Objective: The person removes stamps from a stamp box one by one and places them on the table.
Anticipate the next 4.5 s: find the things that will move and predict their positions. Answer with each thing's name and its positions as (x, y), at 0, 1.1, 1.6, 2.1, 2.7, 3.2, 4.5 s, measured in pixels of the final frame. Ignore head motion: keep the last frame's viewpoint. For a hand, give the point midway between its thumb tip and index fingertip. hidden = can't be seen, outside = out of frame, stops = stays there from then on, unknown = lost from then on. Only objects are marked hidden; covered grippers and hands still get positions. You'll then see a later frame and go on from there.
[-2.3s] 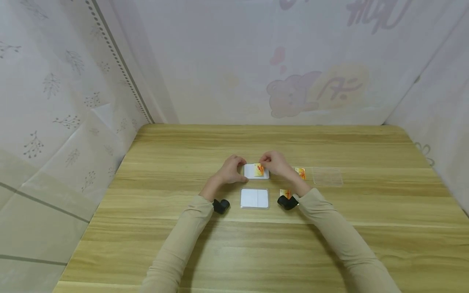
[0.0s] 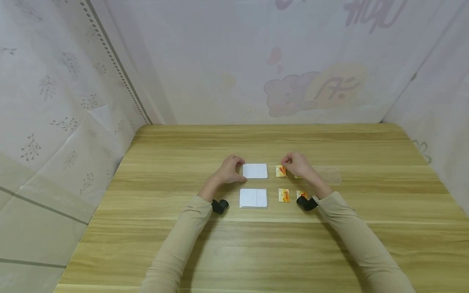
clear plastic box lid: (325, 175) (325, 175) (325, 175) (325, 175) (325, 174) (325, 174) (317, 168)
left hand: (240, 172) (249, 165) (278, 163) (297, 167) (312, 170) (314, 172) (304, 166)
right hand: (278, 165) (284, 161) (302, 160) (317, 162) (327, 173) (328, 174) (321, 168)

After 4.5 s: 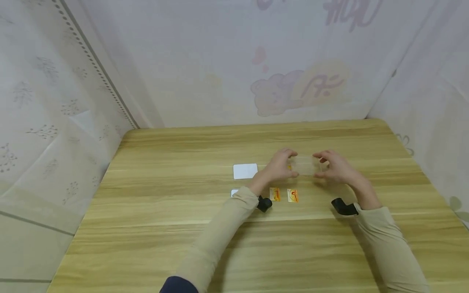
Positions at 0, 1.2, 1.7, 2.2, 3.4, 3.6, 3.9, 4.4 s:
clear plastic box lid: (306, 165) (278, 162) (267, 163) (255, 163) (244, 169) stops
left hand: (294, 164) (265, 161) (253, 164) (242, 165) (230, 172) stops
right hand: (310, 166) (282, 163) (270, 163) (260, 164) (246, 171) stops

